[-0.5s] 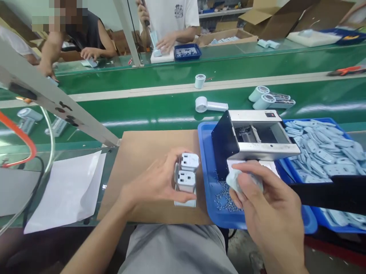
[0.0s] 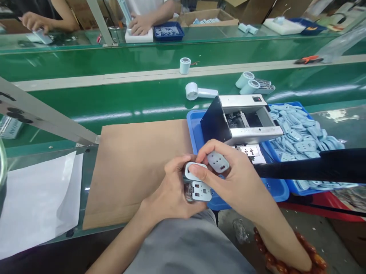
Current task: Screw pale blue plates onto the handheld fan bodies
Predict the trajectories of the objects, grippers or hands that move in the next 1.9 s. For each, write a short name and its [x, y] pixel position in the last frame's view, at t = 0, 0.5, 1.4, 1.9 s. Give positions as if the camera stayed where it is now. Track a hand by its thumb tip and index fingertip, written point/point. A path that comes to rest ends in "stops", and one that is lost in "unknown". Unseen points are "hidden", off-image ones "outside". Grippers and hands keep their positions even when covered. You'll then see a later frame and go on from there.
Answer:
pair of pale blue fan bodies: [196, 183] [198, 179] [202, 181] [209, 182]
pale blue plate: [196, 170] [200, 168] [207, 170] [211, 170]
pale blue plate: [218, 161] [237, 170] [211, 193] [215, 191]
left hand: [205, 197]/[193, 160] [219, 202]/[199, 172] [226, 231]/[209, 176] [222, 215]/[213, 173]
right hand: [186, 167]/[199, 168] [239, 161]/[225, 159] [200, 185]/[210, 189] [209, 165]/[214, 168]

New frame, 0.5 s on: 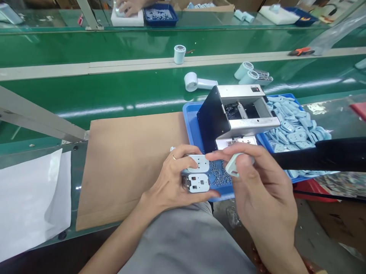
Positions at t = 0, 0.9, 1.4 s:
pair of pale blue fan bodies: [195, 174] [200, 176] [206, 176]
pale blue plate: [198, 163] [205, 164] [210, 164]
pale blue plate: [237, 164] [210, 188] [214, 185]
left hand: [217, 196]/[198, 166] [225, 224]/[208, 171] [222, 209]/[211, 167]
right hand: [239, 154]/[225, 153] [199, 180]/[209, 184] [208, 159]/[213, 162]

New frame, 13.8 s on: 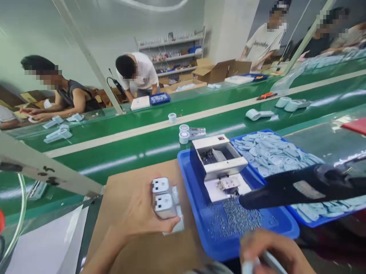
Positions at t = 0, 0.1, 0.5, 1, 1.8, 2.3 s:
pair of pale blue fan bodies: [164, 199] [177, 214] [186, 224] [188, 222] [192, 229] [198, 230]
pale blue plate: hidden hidden [182, 211] [188, 209] [190, 217] [198, 216]
pale blue plate: hidden hidden [200, 207] [219, 213] [202, 229] [202, 237]
left hand: [171, 211]/[162, 178] [181, 232]/[175, 193] [201, 241]/[178, 203] [206, 242]/[188, 219] outside/[187, 219] outside/[197, 222]

